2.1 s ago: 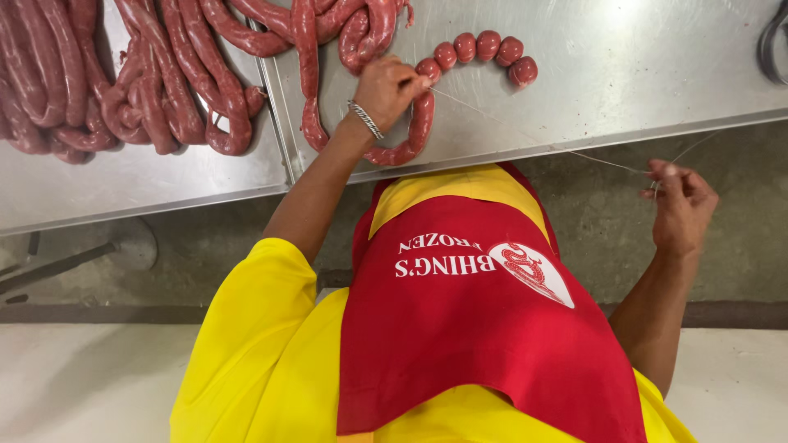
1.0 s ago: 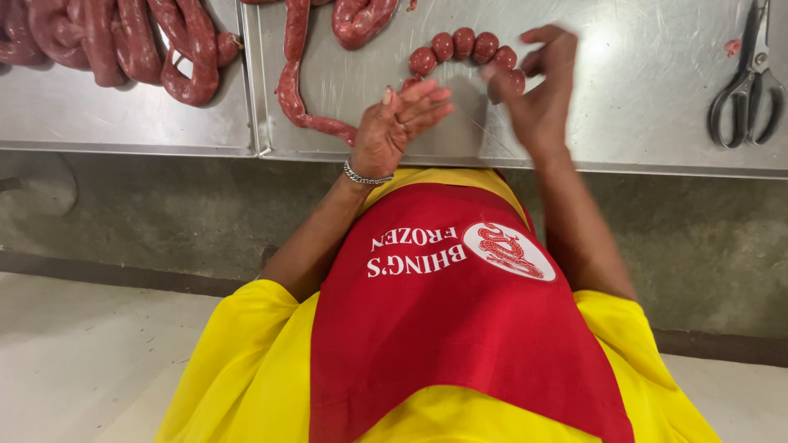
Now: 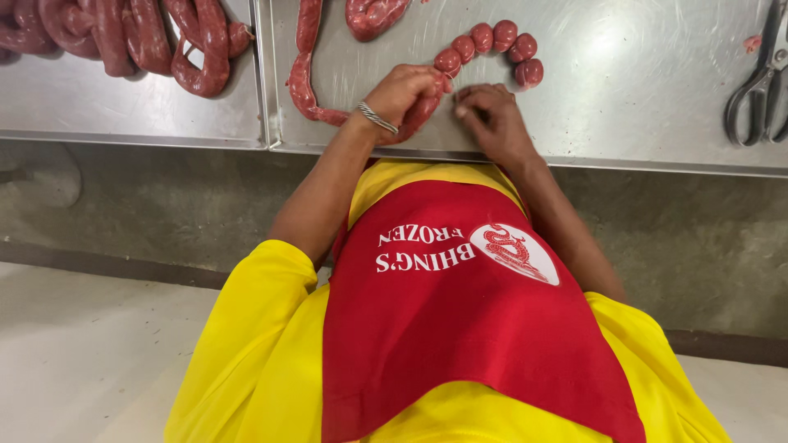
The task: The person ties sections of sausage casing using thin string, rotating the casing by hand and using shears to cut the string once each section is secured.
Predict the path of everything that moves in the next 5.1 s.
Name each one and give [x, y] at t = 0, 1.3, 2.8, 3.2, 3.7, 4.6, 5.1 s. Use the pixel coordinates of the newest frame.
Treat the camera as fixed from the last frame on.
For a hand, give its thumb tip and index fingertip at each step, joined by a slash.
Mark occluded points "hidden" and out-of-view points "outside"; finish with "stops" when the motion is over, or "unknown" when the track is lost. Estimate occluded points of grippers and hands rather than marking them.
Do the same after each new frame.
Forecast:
long red sausage with tied round links: [419, 113] [415, 121] [451, 120] [443, 120] [436, 113] [437, 92] [444, 92]
thin white string: [458, 121] [539, 131] [500, 132] [567, 207] [560, 232] [568, 216] [556, 213]
left hand: [435, 87]/[442, 94] [433, 94]/[440, 108] [459, 88]/[473, 65] [448, 99]/[468, 77] [442, 92]/[453, 76] [442, 91]/[441, 91] [452, 95]/[447, 95]
right hand: [460, 117]/[463, 102] [539, 67]/[536, 81] [497, 170]/[472, 135] [567, 207]/[560, 205] [583, 259]/[587, 262] [587, 221]/[582, 223] [578, 223]/[577, 225]

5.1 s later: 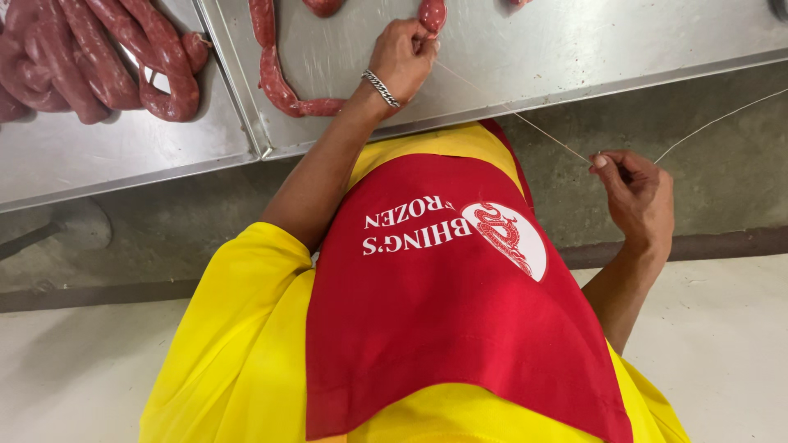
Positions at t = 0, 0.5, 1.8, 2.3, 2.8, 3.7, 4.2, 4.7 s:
long red sausage with tied round links: [425, 43] [408, 77] [414, 97] [394, 96] [397, 100] [388, 97] [385, 86] [364, 87]
thin white string: [573, 151] [577, 158] [597, 101] [633, 189] [545, 73] [651, 186] [656, 137] [433, 99]
left hand: [434, 44]/[428, 46] [410, 17]/[421, 34] [433, 49]/[440, 66] [415, 34]/[420, 56] [391, 26]/[414, 54] [398, 26]/[400, 49] [405, 96]/[375, 42] [378, 103]/[362, 101]
right hand: [598, 157]/[598, 160] [606, 178]/[612, 177] [522, 124]/[507, 105] [645, 205]/[636, 194] [614, 17]/outside [614, 214]/[614, 214] [709, 133]/[714, 139] outside

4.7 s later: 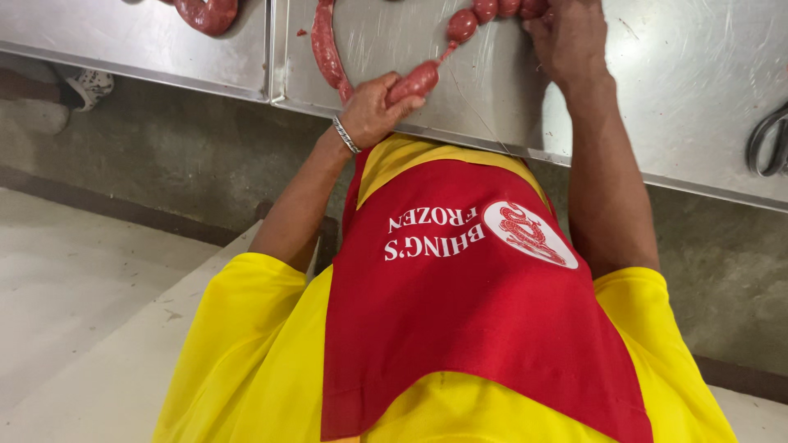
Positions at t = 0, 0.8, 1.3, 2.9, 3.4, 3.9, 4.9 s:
long red sausage with tied round links: [412, 84] [493, 93] [538, 57] [523, 32] [468, 34] [463, 14] [414, 65]
left hand: [423, 103]/[404, 97] [500, 98]/[493, 88] [446, 68]/[445, 25] outside [427, 14]/[407, 4] [468, 46]/outside [335, 60]/[355, 60]
right hand: [537, 26]/[541, 8] [498, 110]/[496, 55] [594, 72]/[603, 67] outside outside outside [435, 20]/outside

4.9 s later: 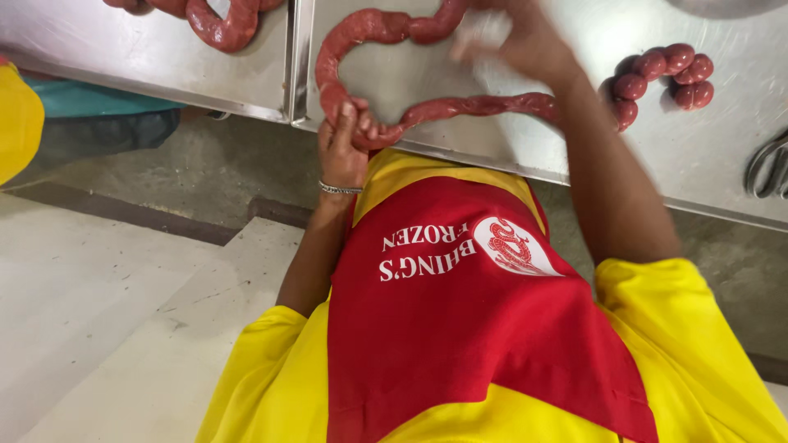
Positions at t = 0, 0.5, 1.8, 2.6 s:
long red sausage with tied round links: [425, 111] [471, 123] [451, 132] [433, 140]
left hand: [345, 104]/[365, 103] [328, 90]/[358, 118] [306, 88]/[342, 80] [432, 146]/[435, 159]
right hand: [450, 76]/[451, 13] [395, 140]/[403, 128] [479, 128]/[499, 135] [426, 40]/[386, 87]

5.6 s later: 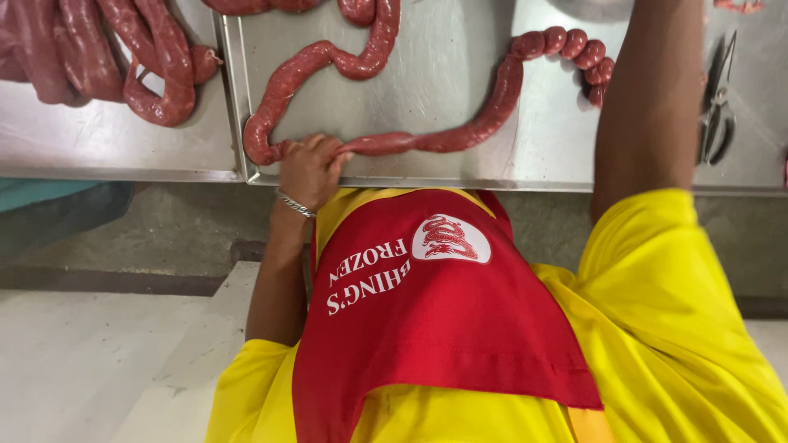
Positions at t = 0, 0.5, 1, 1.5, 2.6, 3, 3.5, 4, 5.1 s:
long red sausage with tied round links: [388, 144] [387, 151] [391, 166] [345, 170] [365, 182] [361, 177] [343, 174] [342, 174] [335, 168]
thin white string: hidden hidden [518, 135] [483, 175] [527, 214] [546, 231] [484, 261] hidden [577, 238]
left hand: [352, 157]/[341, 150] [381, 187]/[374, 142] [371, 185]/[351, 172] [457, 120]/[442, 91] [415, 124]/[413, 142] [403, 110]/[402, 136] [379, 109]/[386, 132] [384, 125]/[385, 136] [355, 114]/[361, 142]

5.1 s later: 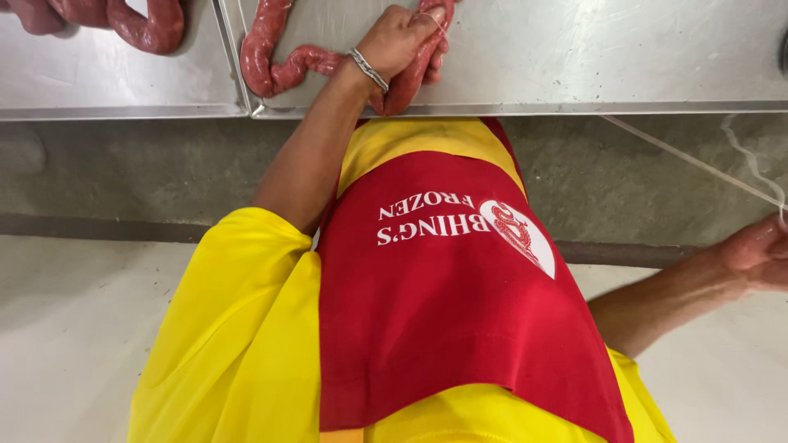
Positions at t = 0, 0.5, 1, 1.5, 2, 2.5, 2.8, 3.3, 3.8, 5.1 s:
long red sausage with tied round links: [406, 84] [392, 71] [400, 79] [400, 84] [406, 48] [406, 43] [414, 49] [399, 43] [414, 20] [435, 26]
thin white string: [702, 166] [622, 200] [691, 74] [705, 157] [644, 202] [716, 86] [621, 101] [631, 196] [645, 91] [622, 164]
left hand: [438, 12]/[438, 53] outside/[432, 25] [432, 19]/[433, 39] [425, 10]/[426, 49] outside/[426, 21] [434, 23]/[425, 45] [435, 1]/[435, 40] [413, 2]/[416, 26] [422, 46]/[409, 30] [447, 13]/[447, 46]
right hand: [643, 187]/[643, 177] [590, 209]/[585, 213] [476, 3]/outside [574, 174]/[574, 154] [585, 223]/[583, 219] [458, 10]/outside [535, 107]/[525, 99] [630, 228]/[613, 223] [649, 73]/[684, 36] [682, 144]/[737, 123]

